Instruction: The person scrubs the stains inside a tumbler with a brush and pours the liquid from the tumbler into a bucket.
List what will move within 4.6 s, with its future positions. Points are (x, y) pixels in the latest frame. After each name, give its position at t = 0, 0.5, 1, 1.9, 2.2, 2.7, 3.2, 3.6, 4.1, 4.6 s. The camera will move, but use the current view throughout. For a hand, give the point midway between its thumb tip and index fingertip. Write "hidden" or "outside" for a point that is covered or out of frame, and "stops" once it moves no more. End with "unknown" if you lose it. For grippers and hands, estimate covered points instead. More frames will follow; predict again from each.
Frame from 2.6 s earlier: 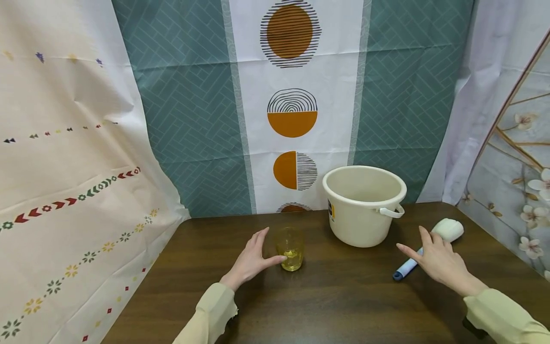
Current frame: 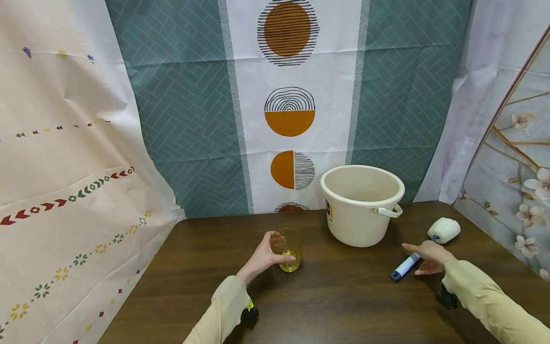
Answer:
yellow glass tumbler: (289, 249) (295, 254) (303, 258) (314, 268) (316, 270) (318, 270) (319, 265) stops
blue-handled sponge brush: (426, 247) (426, 247) (426, 247) (427, 246) (427, 245) (429, 240) (432, 238) (431, 235) (437, 224) (444, 204)
left hand: (282, 246) (289, 251) (297, 256) (309, 265) (311, 267) (313, 267) (313, 263) (311, 259) stops
right hand: (409, 249) (410, 251) (408, 253) (415, 253) (416, 254) (417, 250) (422, 248) (421, 245) (427, 232) (433, 214)

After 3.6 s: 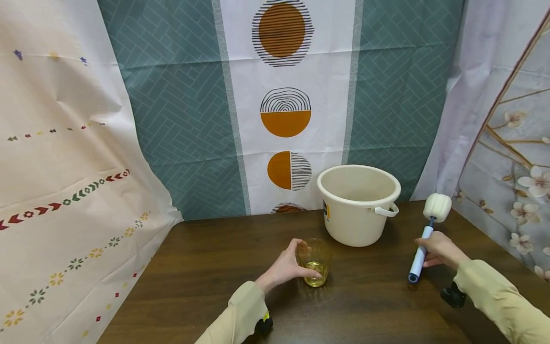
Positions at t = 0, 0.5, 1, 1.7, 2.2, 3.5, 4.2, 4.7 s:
blue-handled sponge brush: (427, 234) (433, 222) (439, 202) (421, 186) (400, 192) (376, 217) (371, 218) (367, 219)
right hand: (417, 244) (423, 231) (429, 213) (417, 199) (402, 203) (383, 220) (379, 214) (373, 212)

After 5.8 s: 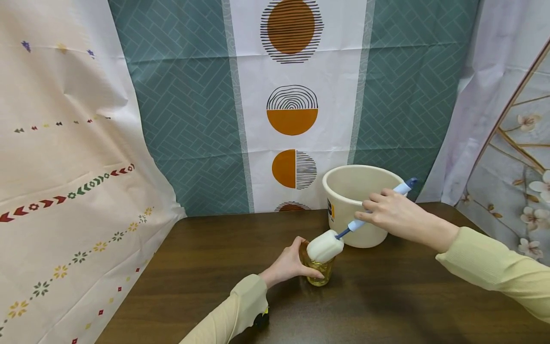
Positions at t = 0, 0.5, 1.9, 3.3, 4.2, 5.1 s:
blue-handled sponge brush: (360, 222) (349, 222) (334, 226) stops
right hand: (364, 215) (352, 215) (335, 217) stops

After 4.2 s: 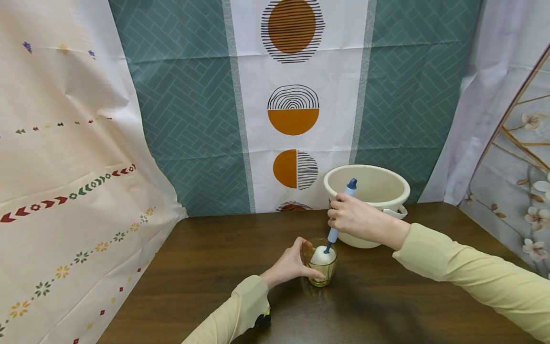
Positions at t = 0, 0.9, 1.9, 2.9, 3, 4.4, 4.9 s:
blue-handled sponge brush: (333, 231) (333, 227) (335, 225) (334, 226) (334, 226) (337, 217) (338, 220)
right hand: (334, 220) (334, 218) (334, 215) (334, 216) (334, 216) (339, 209) (339, 209)

